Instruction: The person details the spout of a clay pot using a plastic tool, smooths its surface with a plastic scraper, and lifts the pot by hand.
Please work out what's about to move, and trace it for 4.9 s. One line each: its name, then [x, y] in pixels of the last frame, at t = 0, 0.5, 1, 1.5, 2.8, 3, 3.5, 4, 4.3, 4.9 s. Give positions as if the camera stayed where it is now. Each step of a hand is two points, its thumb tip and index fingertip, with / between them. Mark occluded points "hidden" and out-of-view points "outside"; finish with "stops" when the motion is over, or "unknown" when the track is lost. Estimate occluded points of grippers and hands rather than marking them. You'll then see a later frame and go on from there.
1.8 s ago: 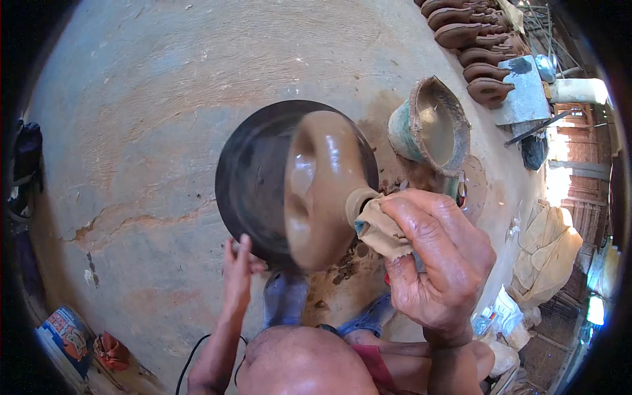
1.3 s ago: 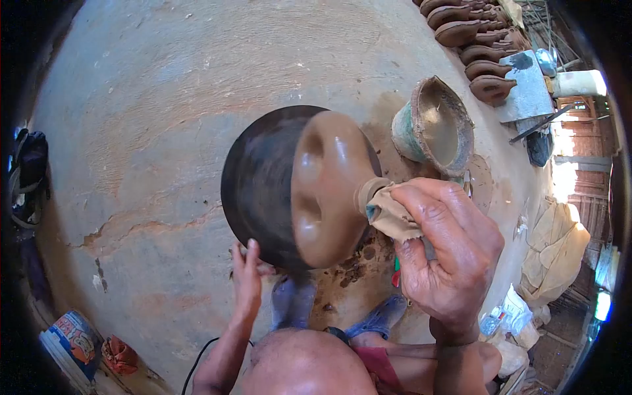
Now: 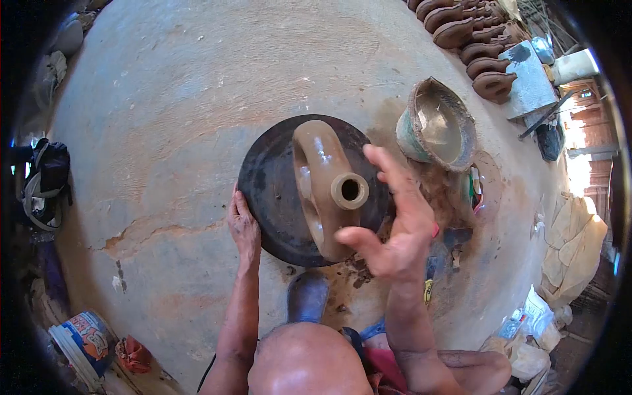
brown clay pot with spout and two holes: [324, 190] [328, 194] [328, 193] [322, 185] [325, 182] [328, 194] [308, 194] [337, 175] [323, 186] [315, 198]
left hand: [238, 191]/[240, 183] [243, 164]/[246, 160] [242, 165]/[244, 160] [285, 251]/[281, 244] [276, 243]/[271, 243] [252, 215]/[257, 224] [242, 220]/[236, 219] [244, 188]/[233, 187] [243, 184]/[234, 184] [248, 192]/[238, 190]
right hand: [351, 212]/[382, 156] [367, 192]/[375, 167] [317, 202]/[344, 160] [334, 186]/[365, 163] [329, 177]/[358, 162] [333, 170]/[361, 157] [315, 168]/[346, 155] [321, 187]/[362, 164] [346, 204]/[393, 173] [334, 202]/[369, 162]

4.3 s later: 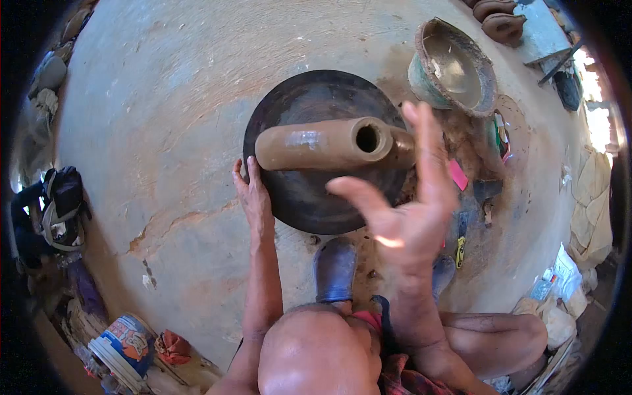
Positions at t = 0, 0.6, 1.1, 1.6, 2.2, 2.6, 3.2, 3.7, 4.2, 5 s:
brown clay pot with spout and two holes: [331, 144] [318, 157] [321, 155] [325, 151] [325, 151] [310, 159] [312, 152] [311, 151] [320, 151] [337, 148]
round black pottery wheel: [325, 152] [303, 159] [304, 155] [308, 150] [308, 150] [290, 160] [306, 159] [309, 158] [306, 160] [322, 154]
left hand: [248, 157]/[242, 159] [255, 165]/[246, 164] [258, 167]/[244, 168] [260, 175]/[248, 172] [261, 177]/[246, 176] [260, 174]/[244, 175] [256, 143]/[242, 141] [259, 134]/[244, 134] [255, 148]/[246, 149] [256, 160]/[247, 159]
right hand: [354, 161]/[407, 117] [340, 161]/[374, 107] [326, 195]/[364, 120] [394, 129]/[412, 120] [409, 100]/[399, 97] [381, 108]/[374, 101] [374, 132]/[373, 108] [362, 175]/[352, 119] [398, 97]/[399, 90] [367, 145]/[409, 90]

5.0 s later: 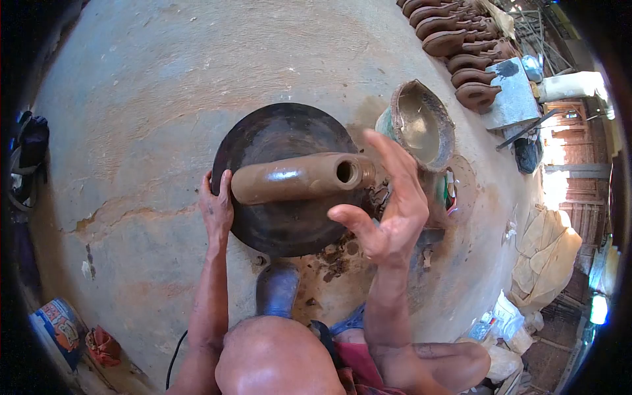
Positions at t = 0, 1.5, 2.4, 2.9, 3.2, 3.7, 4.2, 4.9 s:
translucent white plastic scraper: [377, 228] [377, 228] [377, 228] [377, 228] [377, 228] [377, 228] [396, 223] [357, 194]
left hand: [225, 172]/[215, 169] [232, 201]/[218, 199] [286, 250]/[280, 259] [265, 266]/[259, 266] outside/[355, 349] [220, 156]/[213, 132] [229, 193]/[208, 168] [224, 182]/[198, 139]
right hand: [345, 175]/[384, 140] [340, 183]/[377, 166] [327, 171]/[352, 158] [420, 156]/[431, 150] [291, 302]/[314, 270] [399, 233]/[401, 231] [389, 227]/[393, 232] [365, 200]/[369, 189]

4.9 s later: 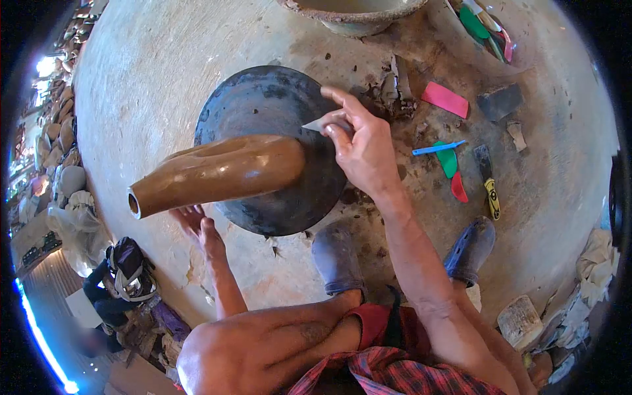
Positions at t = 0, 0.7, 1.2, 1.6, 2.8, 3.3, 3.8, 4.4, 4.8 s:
brown clay pot with spout and two holes: [225, 171] [225, 178] [223, 180] [227, 178] [188, 181] [226, 171] [223, 171] [218, 168] [216, 166]
translucent white plastic scraper: [316, 125] [287, 130] [273, 127] [291, 140] [179, 185] [312, 147] [305, 161] [322, 122] [302, 142]
left hand: [196, 213]/[168, 197] [211, 218]/[190, 198] [215, 215]/[197, 195] [222, 213]/[204, 193] [212, 211]/[196, 206] [221, 206]/[200, 204] [224, 197]/[220, 189] [210, 211]/[198, 196] [170, 218]/[156, 197]
right hand: [329, 126]/[320, 110] [302, 131]/[292, 125] [301, 134]/[291, 122] [303, 141]/[299, 133] [205, 194]/[181, 181] [329, 164]/[318, 160] [312, 138]/[303, 127] [331, 120]/[332, 117] [312, 130]/[300, 125]

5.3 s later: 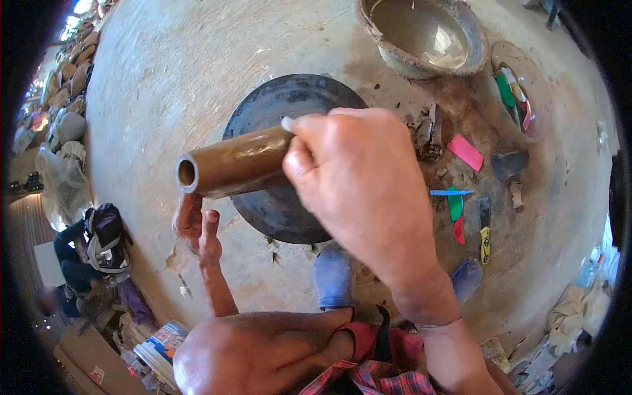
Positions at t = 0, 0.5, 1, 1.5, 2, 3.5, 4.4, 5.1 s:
brown clay pot with spout and two holes: [247, 160] [268, 156] [245, 167] [256, 174] [253, 180] [243, 173] [264, 164] [242, 162]
round black pottery wheel: [299, 158] [303, 159] [298, 159] [294, 170] [298, 162] [303, 161] [309, 163] [322, 161]
translucent white plastic scraper: [288, 124] [371, 122] [238, 118] [241, 101] [223, 168] [238, 127] [321, 73] [299, 118]
left hand: [208, 212]/[186, 181] [218, 215]/[187, 182] [248, 224]/[211, 195] [245, 238]/[188, 167] [255, 208]/[194, 153] [253, 191]/[213, 161] [257, 199]/[211, 158] [229, 205]/[228, 192]
right hand: [298, 145]/[307, 140] [379, 125]/[377, 118] [262, 134]/[254, 115] [262, 98]/[253, 91] [261, 181]/[236, 163] [268, 146]/[271, 145] [328, 73]/[316, 64] [314, 117]/[304, 108]

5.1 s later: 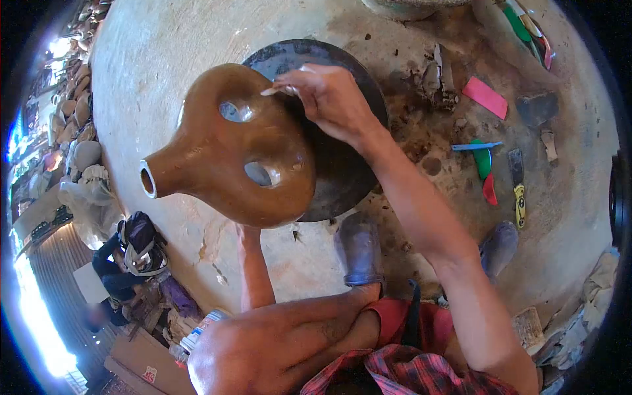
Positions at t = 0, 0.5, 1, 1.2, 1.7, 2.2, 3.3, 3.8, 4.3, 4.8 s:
brown clay pot with spout and two holes: [242, 146] [236, 146] [244, 146] [249, 149] [267, 136] [274, 115] [274, 154] hidden hidden hidden
round black pottery wheel: [308, 130] [308, 130] [309, 131] [307, 131] [297, 134] [290, 143] [252, 129] [252, 129] hidden hidden
translucent white plastic scraper: [272, 91] [306, 169] [403, 120] [442, 149] [430, 160] [414, 174] hidden hidden hidden hidden
left hand: [235, 193]/[237, 178] [249, 195]/[249, 184] [250, 196]/[249, 185] [255, 197]/[255, 187] [242, 184]/[245, 178] [244, 202]/[253, 190] [215, 164]/[250, 158] [61, 276]/[76, 258] unknown
right hand: [291, 85]/[277, 79] [329, 185]/[315, 168] [410, 119]/[407, 110] [452, 131]/[449, 119] [337, 117]/[335, 114] [350, 35]/[347, 53] [279, 68]/[297, 86] unknown

